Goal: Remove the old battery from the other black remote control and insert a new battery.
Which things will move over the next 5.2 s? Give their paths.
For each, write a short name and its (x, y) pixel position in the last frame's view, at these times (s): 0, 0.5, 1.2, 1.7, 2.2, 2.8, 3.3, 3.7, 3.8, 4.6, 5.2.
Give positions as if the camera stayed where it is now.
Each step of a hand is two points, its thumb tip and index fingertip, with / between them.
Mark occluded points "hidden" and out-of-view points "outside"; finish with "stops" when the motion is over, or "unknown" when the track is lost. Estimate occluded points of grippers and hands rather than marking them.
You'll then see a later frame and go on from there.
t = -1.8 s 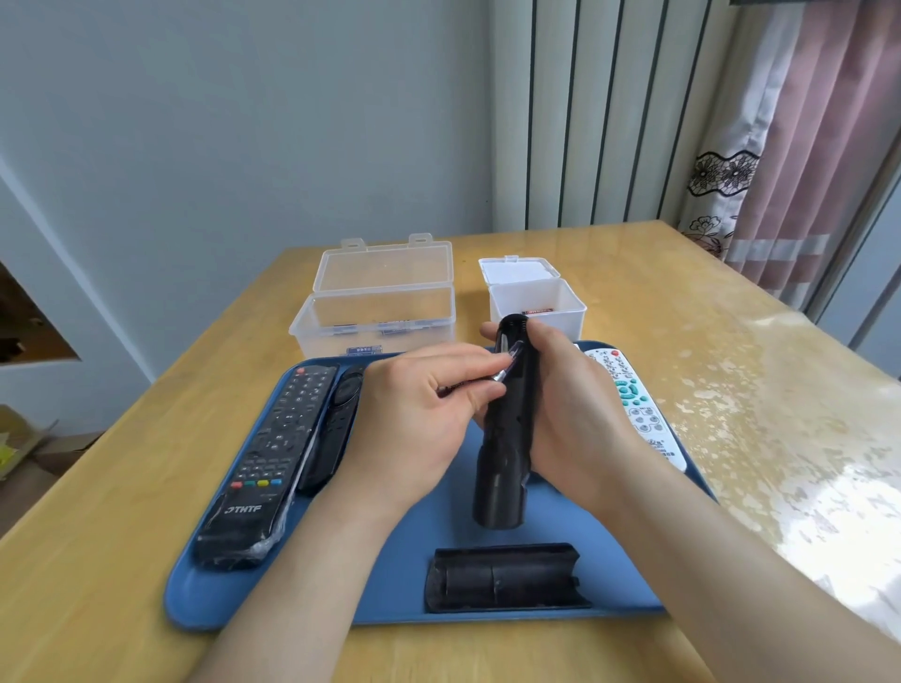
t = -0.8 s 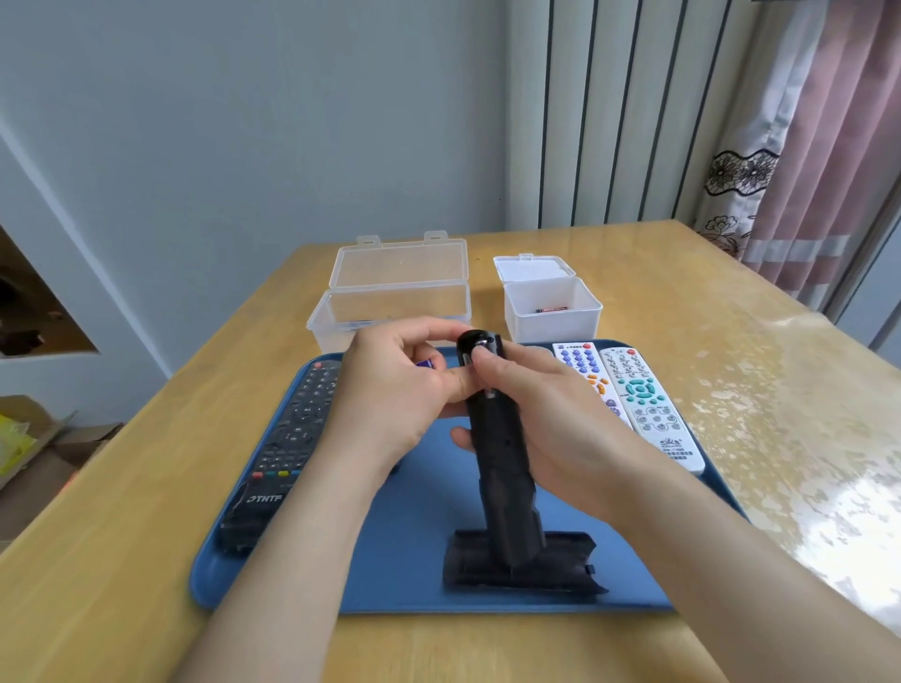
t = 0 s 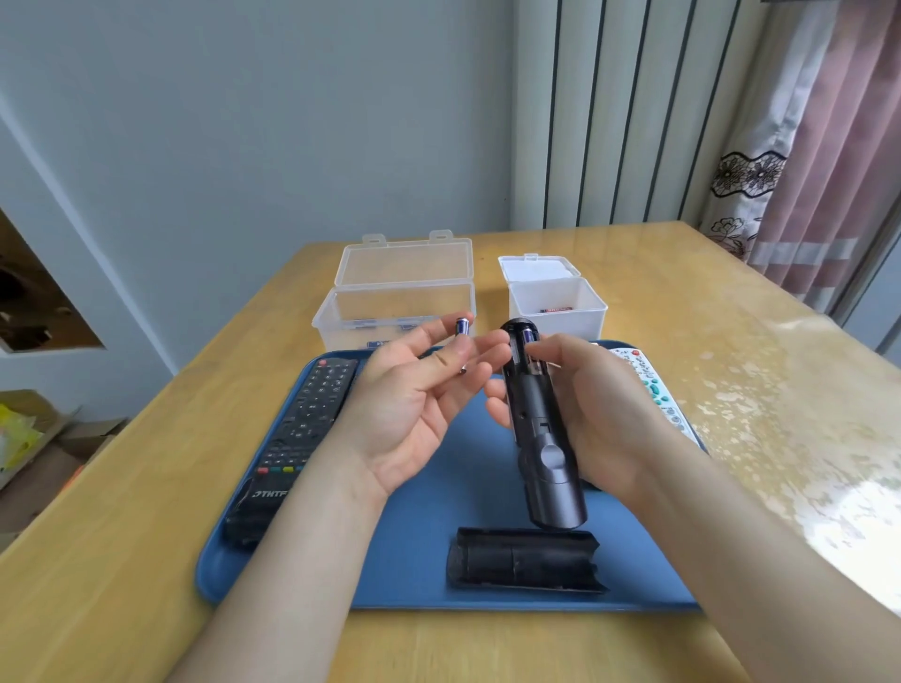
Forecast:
black remote with round direction pad: (542, 425) (532, 433) (527, 433) (525, 434) (525, 436) (534, 421) (553, 420) (561, 427) (558, 437) (548, 472) (520, 334)
long curved black battery cover: (525, 559) (525, 559) (525, 559) (525, 559) (525, 559) (525, 559) (529, 566) (483, 370) (478, 357) (450, 469) (443, 447)
purple AAA battery: (529, 345) (518, 341) (522, 344) (516, 360) (512, 366) (538, 331) (548, 338) (557, 358) (544, 368) (512, 403) (468, 342)
purple AAA battery: (462, 342) (473, 346) (473, 332) (486, 346) (492, 351) (517, 328) (534, 335) (532, 365) (531, 373) (500, 410) (467, 355)
left hand: (467, 340)/(476, 317) (493, 358)/(486, 338) (470, 327)/(457, 311) (486, 339)/(474, 319) (497, 350)/(495, 326) (500, 348)/(519, 318) (537, 579)/(512, 528) (479, 363)/(491, 359) (476, 353)/(498, 344) (522, 356)/(498, 405) (450, 325)/(464, 357)
right hand: (518, 355)/(489, 360) (490, 348)/(472, 350) (499, 353)/(474, 357) (513, 321)/(471, 356) (505, 332)/(467, 346) (508, 337)/(479, 339) (531, 342)/(512, 334) (539, 308)/(504, 340) (531, 307)/(488, 353) (508, 313)/(447, 404) (547, 299)/(523, 306)

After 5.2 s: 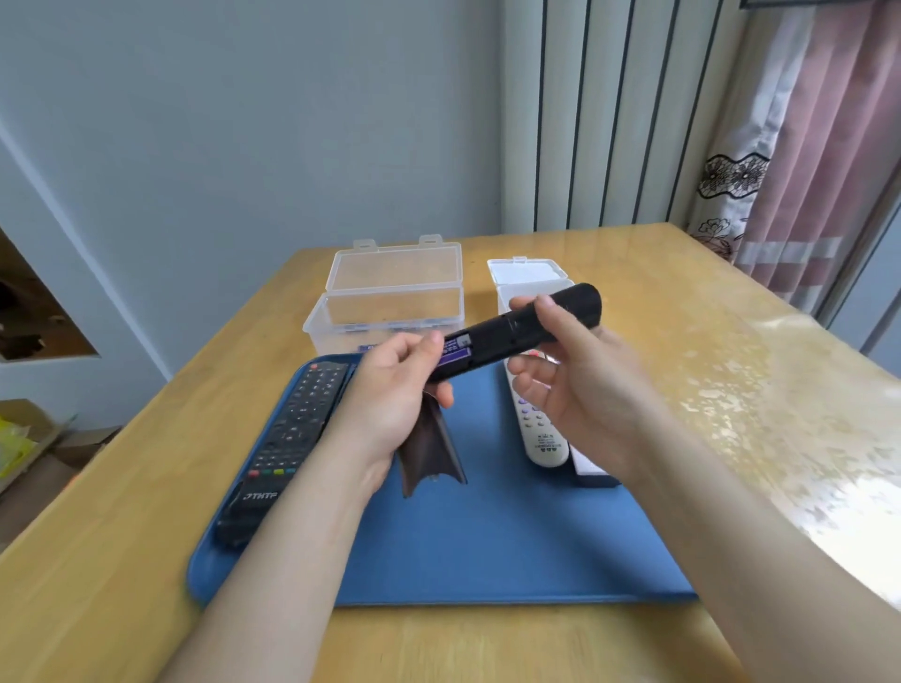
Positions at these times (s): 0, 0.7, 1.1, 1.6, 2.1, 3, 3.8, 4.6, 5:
black remote with round direction pad: (504, 335) (494, 336) (500, 343) (507, 348) (533, 345) (546, 369) (556, 372) (534, 340) (512, 351)
long curved black battery cover: (428, 446) (431, 350) (450, 358) (457, 364) (496, 373) (528, 396) (544, 396) (521, 380) (530, 384)
left hand: (436, 327)/(450, 358) (456, 334)/(455, 317) (477, 382)/(469, 329) (486, 387)/(480, 349) (530, 391)/(538, 327) (536, 459)/(540, 340) (551, 450)/(552, 345) (548, 442)/(539, 309) (486, 325)/(444, 268)
right hand: (528, 301)/(506, 308) (553, 285)/(511, 316) (561, 283)/(520, 318) (565, 285)/(525, 322) (558, 277)/(537, 305) (563, 282)/(527, 321) (563, 292)/(551, 305) (523, 316)/(491, 320) (505, 345)/(465, 342)

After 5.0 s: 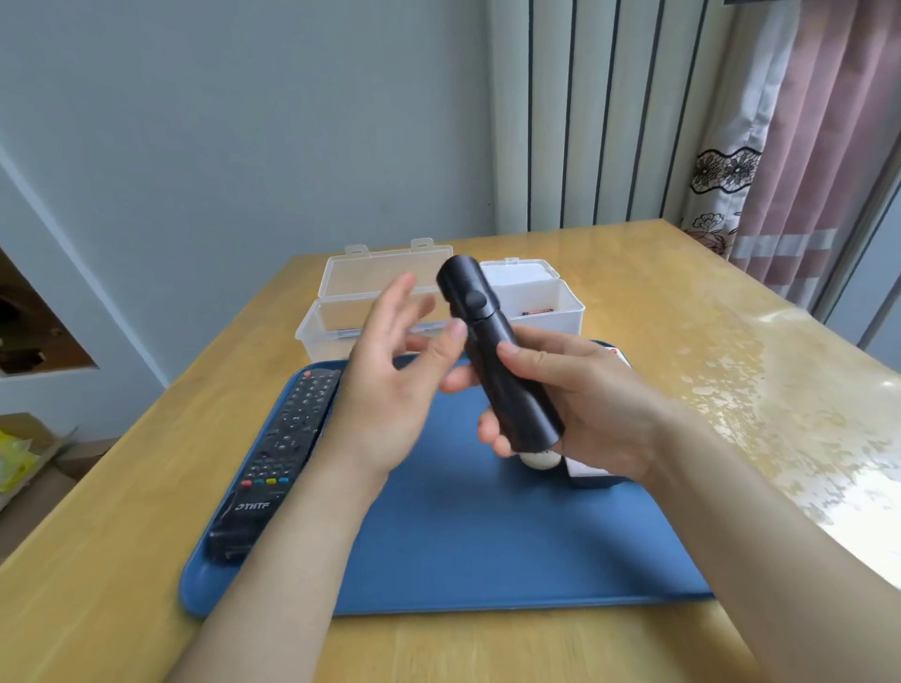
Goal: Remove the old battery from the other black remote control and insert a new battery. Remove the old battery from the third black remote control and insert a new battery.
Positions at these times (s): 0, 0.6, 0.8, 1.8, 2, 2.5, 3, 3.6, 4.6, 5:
black remote with round direction pad: (497, 355) (428, 367) (424, 363) (409, 358) (421, 348) (482, 417) (481, 420) (484, 460) stops
long curved black battery cover: (517, 387) (464, 394) (458, 391) hidden hidden hidden hidden hidden hidden hidden
slim flat black remote: (393, 390) (393, 390) (393, 390) (393, 390) (393, 390) (393, 390) (392, 371) (419, 371) (443, 346) (446, 332)
short black battery cover: hidden hidden hidden hidden hidden hidden hidden hidden (479, 404) (482, 385)
left hand: (471, 330)/(430, 273) (425, 332)/(389, 270) (438, 343)/(395, 269) (422, 332)/(441, 350) (414, 335)/(450, 353) (498, 419)/(471, 383) (422, 401)/(421, 385) (415, 357)/(427, 343) (449, 349)/(457, 323) (459, 325)/(490, 333)
right hand: (491, 348)/(452, 347) (453, 380)/(420, 378) (450, 374)/(422, 384) (438, 430)/(398, 357) (436, 438)/(404, 350) (511, 404)/(487, 380) (473, 423)/(471, 398) (506, 334)/(487, 335) (466, 349)/(433, 335) (469, 335)/(431, 357)

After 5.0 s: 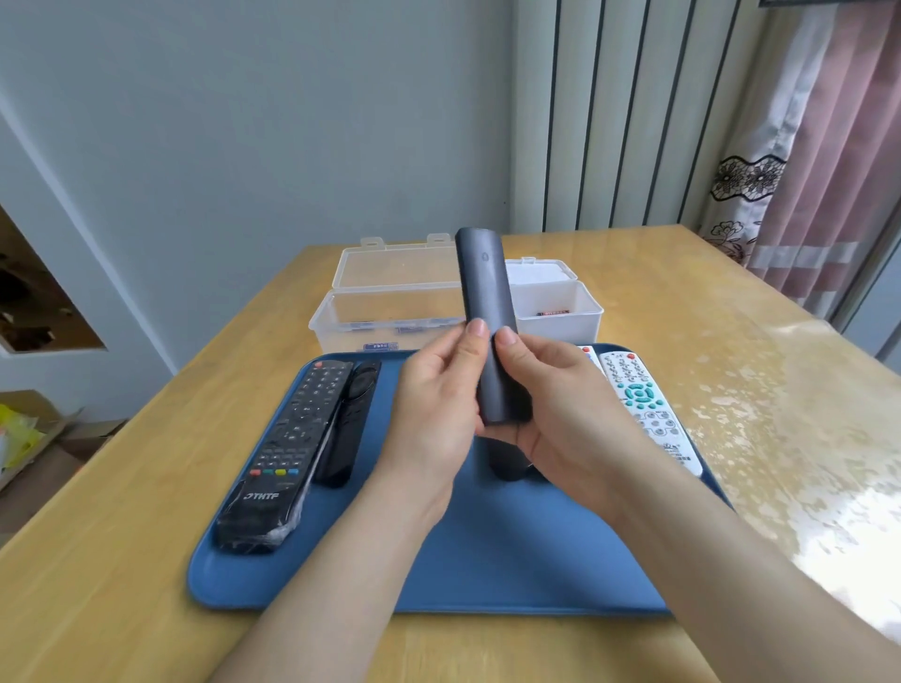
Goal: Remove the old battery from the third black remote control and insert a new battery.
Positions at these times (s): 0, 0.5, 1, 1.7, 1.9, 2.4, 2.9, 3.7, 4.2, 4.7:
slim flat black remote: (493, 327) (515, 326) (532, 324) (497, 348) (499, 346) (500, 333) (505, 318) (479, 344) (507, 337) (508, 316)
short black battery cover: (503, 384) (516, 377) (537, 363) (437, 508) (457, 546) stops
left hand: (482, 322)/(512, 332) (499, 358)/(487, 280) (534, 373)/(520, 327) (486, 470)/(495, 474) (476, 441)/(494, 447) (490, 383)/(493, 344) (521, 380)/(509, 342) (476, 367)/(503, 358) (507, 350)/(514, 352) (476, 356)/(508, 351)
right hand: (491, 332)/(451, 353) (505, 336)/(479, 325) (539, 306)/(499, 320) (503, 341)/(474, 352) (510, 340)/(472, 355) (506, 358)/(462, 341) (516, 335)/(473, 323) (492, 375)/(466, 366) (495, 364)/(485, 341) (502, 367)/(474, 364)

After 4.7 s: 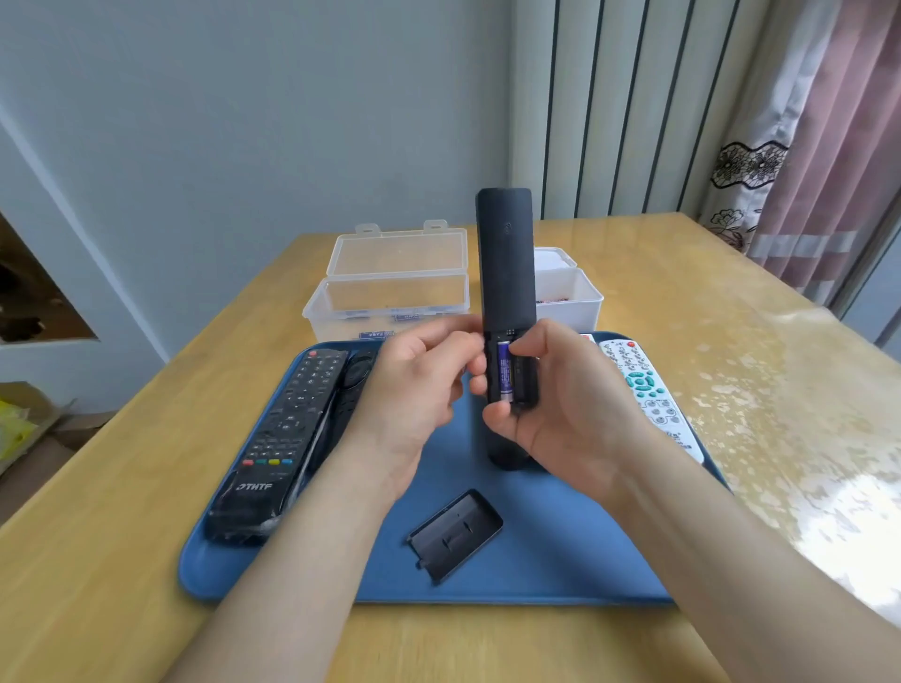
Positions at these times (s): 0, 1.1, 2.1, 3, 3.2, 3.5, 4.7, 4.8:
slim flat black remote: (508, 299) (502, 292) (481, 307) (490, 310) (491, 318) (537, 283) (453, 233) (446, 235)
purple AAA battery: (504, 370) (516, 353) (499, 365) (467, 332) (419, 342) (447, 330) hidden hidden
left hand: (474, 342)/(507, 338) (517, 374)/(498, 330) (511, 387)/(503, 334) (474, 333)/(475, 305) (429, 322)/(449, 311) (459, 309)/(473, 284) (388, 290)/(415, 296) (380, 293)/(411, 298)
right hand: (501, 354)/(472, 351) (530, 296)/(476, 331) (517, 313)/(468, 353) (516, 306)/(457, 332) (495, 312)/(451, 336) (522, 309)/(501, 303) (458, 266)/(451, 277) (455, 266)/(451, 280)

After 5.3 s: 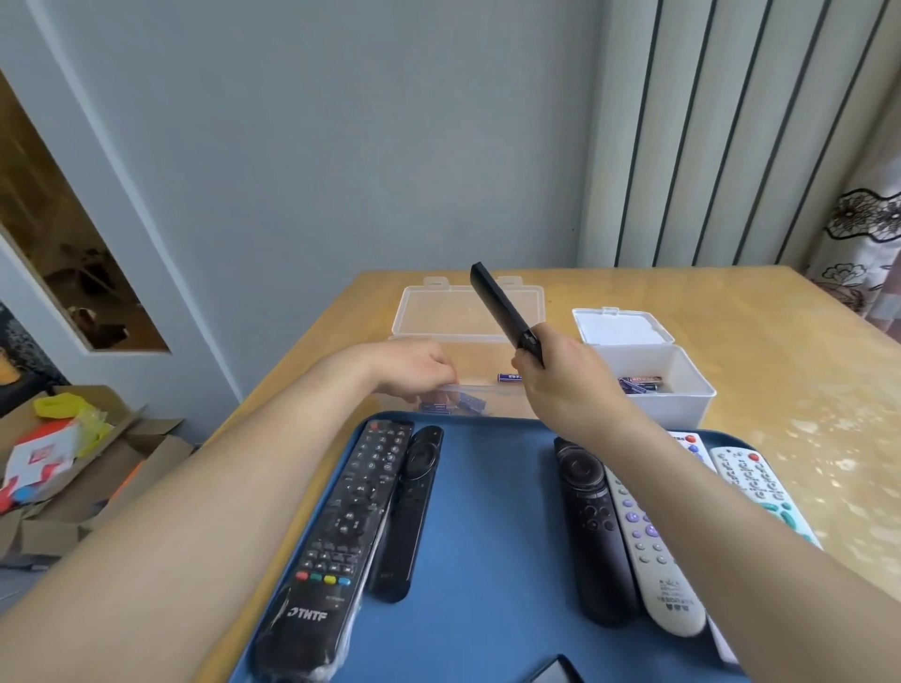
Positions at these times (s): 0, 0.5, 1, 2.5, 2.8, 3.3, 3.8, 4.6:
slim flat black remote: (507, 314) (501, 309) (557, 289) (522, 310) (504, 326) (558, 367) (627, 436) (629, 446)
purple AAA battery: hidden hidden hidden hidden (430, 398) (509, 365) (572, 458) hidden
left hand: (445, 373)/(454, 402) (501, 374)/(504, 403) (558, 370)/(534, 420) (442, 391)/(434, 414) (446, 397)/(428, 412) (502, 342)/(518, 341) (561, 457)/(556, 435) (662, 557)/(686, 532)
right hand: (520, 344)/(524, 357) (512, 342)/(512, 357) (567, 327)/(558, 342) (535, 344)/(543, 361) (538, 364)/(539, 373) (551, 383)/(520, 384) (584, 461)/(566, 449) (680, 415)/(573, 454)

